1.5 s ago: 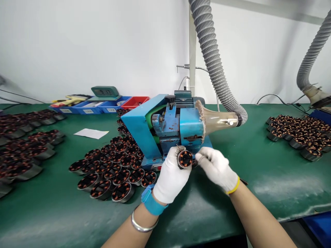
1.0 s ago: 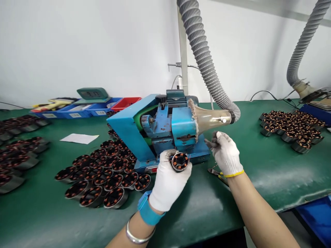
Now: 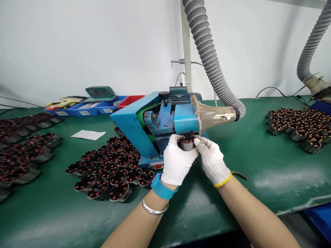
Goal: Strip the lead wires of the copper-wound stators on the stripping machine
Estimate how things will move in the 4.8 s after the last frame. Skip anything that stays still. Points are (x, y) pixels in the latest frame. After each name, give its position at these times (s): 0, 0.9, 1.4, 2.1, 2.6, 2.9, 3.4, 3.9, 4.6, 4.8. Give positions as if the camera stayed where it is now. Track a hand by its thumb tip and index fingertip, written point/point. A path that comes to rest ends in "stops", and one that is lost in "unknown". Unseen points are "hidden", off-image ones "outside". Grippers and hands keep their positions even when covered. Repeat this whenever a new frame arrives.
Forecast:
copper-wound stator: (187, 143) (190, 155) (188, 144) (185, 155) (183, 146) (184, 147) (183, 147) (126, 205) outside outside
left hand: (198, 143)/(187, 140) (200, 157)/(188, 148) (199, 146)/(189, 139) (195, 158)/(182, 145) (193, 147)/(183, 141) (194, 148)/(184, 141) (193, 151)/(184, 141) (118, 217)/(136, 187) (37, 215)/(18, 215) (51, 193)/(48, 188)
right hand: (194, 139)/(189, 136) (198, 143)/(197, 145) (193, 144)/(193, 137) (205, 137)/(205, 141) (187, 144)/(182, 139) (187, 146)/(183, 139) (187, 148)/(185, 140) (171, 191)/(166, 173) (169, 190)/(167, 180) (167, 191)/(166, 183)

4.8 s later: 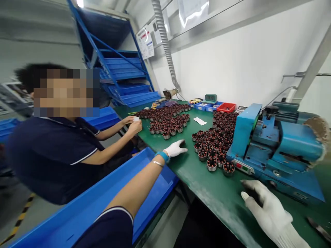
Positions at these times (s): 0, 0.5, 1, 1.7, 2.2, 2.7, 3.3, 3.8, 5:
copper-wound stator: (195, 137) (188, 134) (267, 176) (294, 167) (294, 167) (286, 174) (284, 176) (286, 177) (298, 166)
left hand: (184, 142)/(183, 139) (191, 129)/(190, 128) (272, 188)/(259, 165) (297, 175)/(290, 162) (297, 176)/(288, 163) (291, 183)/(276, 166) (287, 184)/(274, 166) (290, 186)/(276, 165) (298, 171)/(289, 163)
right hand: (244, 191)/(240, 184) (244, 192)/(240, 185) (257, 186)/(263, 169) (284, 167)/(281, 162) (285, 169)/(284, 164) (300, 178)/(291, 180) outside/(325, 179) (317, 174)/(311, 175) (293, 165)/(286, 160)

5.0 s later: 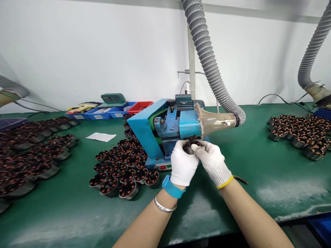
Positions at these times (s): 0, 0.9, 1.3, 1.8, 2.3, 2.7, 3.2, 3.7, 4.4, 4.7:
copper-wound stator: (191, 147) (192, 161) (190, 160) (189, 151) (189, 149) (180, 171) outside outside stops
left hand: (197, 146)/(192, 144) (200, 160)/(190, 153) (199, 160)/(188, 153) (197, 152)/(189, 144) (197, 150)/(191, 142) (188, 175)/(180, 163) (25, 224)/outside (85, 215)/(46, 219) (97, 206)/(69, 202) (96, 206)/(70, 201)
right hand: (192, 145)/(191, 142) (211, 141)/(209, 143) (216, 138)/(213, 143) (194, 144)/(189, 143) (197, 144)/(191, 141) (188, 164)/(182, 161) (180, 179)/(178, 174) (179, 181)/(180, 174) (193, 194)/(198, 181) (191, 197)/(196, 183)

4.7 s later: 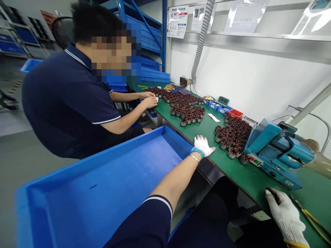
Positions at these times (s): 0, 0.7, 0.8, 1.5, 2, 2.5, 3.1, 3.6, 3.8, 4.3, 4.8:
copper-wound stator: hidden hidden hidden (266, 156) (295, 171) (294, 168) (302, 161) (296, 169) (291, 171) (292, 168) (292, 167)
left hand: (216, 147)/(205, 137) (211, 140)/(208, 136) (212, 139)/(210, 135) (252, 160)/(253, 149) (271, 174)/(286, 171) (285, 177)/(281, 164) (300, 168)/(291, 160) (287, 175)/(289, 164) (282, 176)/(286, 168) (281, 174)/(282, 166) (287, 176)/(283, 163)
right hand: (267, 191)/(267, 189) (262, 183)/(261, 180) (262, 180)/(259, 178) (264, 182)/(263, 169) (286, 173)/(284, 170) (285, 172)/(287, 165) (293, 161)/(288, 160) (287, 175)/(288, 164) (288, 181)/(285, 168) (294, 171)/(284, 167) (283, 171)/(282, 166)

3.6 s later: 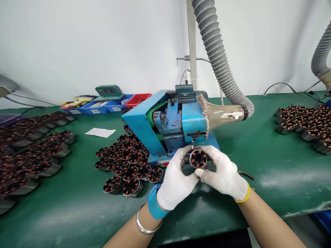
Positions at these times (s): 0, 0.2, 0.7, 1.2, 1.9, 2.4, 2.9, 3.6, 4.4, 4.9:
copper-wound stator: (198, 159) (198, 162) (193, 162) (194, 157) (196, 144) (197, 165) (191, 157) (193, 143) (193, 145) (109, 207)
left hand: (200, 164)/(195, 146) (198, 166)/(196, 153) (197, 164)/(192, 152) (202, 162)/(193, 145) (205, 148)/(199, 139) (202, 168)/(198, 157) (200, 162)/(192, 146) (203, 146)/(196, 139) (202, 149)/(192, 141) (119, 207)/(102, 198)
right hand: (199, 166)/(195, 146) (205, 168)/(197, 151) (201, 156)/(194, 154) (192, 165)/(194, 152) (197, 145)/(194, 142) (202, 157)/(200, 157) (192, 162)/(193, 149) (198, 139)/(192, 137) (200, 142)/(193, 140) (189, 185)/(185, 173)

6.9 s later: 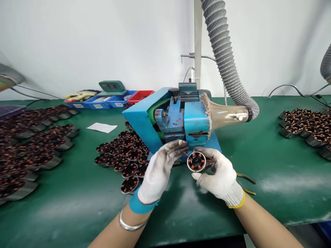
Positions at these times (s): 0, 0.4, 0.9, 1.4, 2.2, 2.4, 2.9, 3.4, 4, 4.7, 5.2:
copper-wound stator: (196, 162) (198, 149) (197, 142) (199, 164) (196, 167) (191, 163) (192, 146) (195, 142) (198, 162) (192, 146) (194, 143)
left hand: (176, 150)/(186, 147) (206, 154)/(200, 142) (204, 144)/(199, 139) (205, 173)/(201, 150) (202, 174)/(195, 157) (203, 168)/(190, 154) (204, 150)/(193, 142) (206, 143)/(196, 139) (206, 164)/(196, 153) (204, 149)/(191, 141) (206, 145)/(193, 139)
right hand: (194, 173)/(197, 151) (195, 153)/(201, 140) (192, 146)/(199, 137) (193, 170)/(197, 150) (213, 149)/(213, 159) (211, 150)/(212, 151) (197, 147)/(193, 140) (203, 142)/(198, 137) (208, 151)/(205, 153) (202, 141)/(196, 143) (205, 137)/(199, 145)

